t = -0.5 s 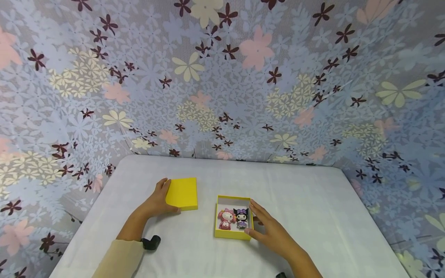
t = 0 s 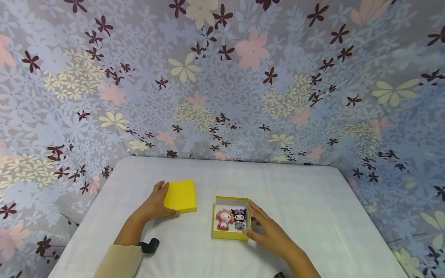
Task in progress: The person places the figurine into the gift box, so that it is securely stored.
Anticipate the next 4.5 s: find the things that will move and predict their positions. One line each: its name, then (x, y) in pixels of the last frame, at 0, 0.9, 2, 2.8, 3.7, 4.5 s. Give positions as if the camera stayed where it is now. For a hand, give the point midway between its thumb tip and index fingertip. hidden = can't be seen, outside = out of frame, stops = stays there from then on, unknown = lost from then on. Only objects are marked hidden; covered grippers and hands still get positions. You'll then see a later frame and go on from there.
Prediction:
yellow gift box lid: (181, 195) (182, 190) (190, 189) (196, 194) (206, 202) (214, 208)
left hand: (180, 196) (184, 190) (192, 191) (199, 196) (207, 203) (216, 208)

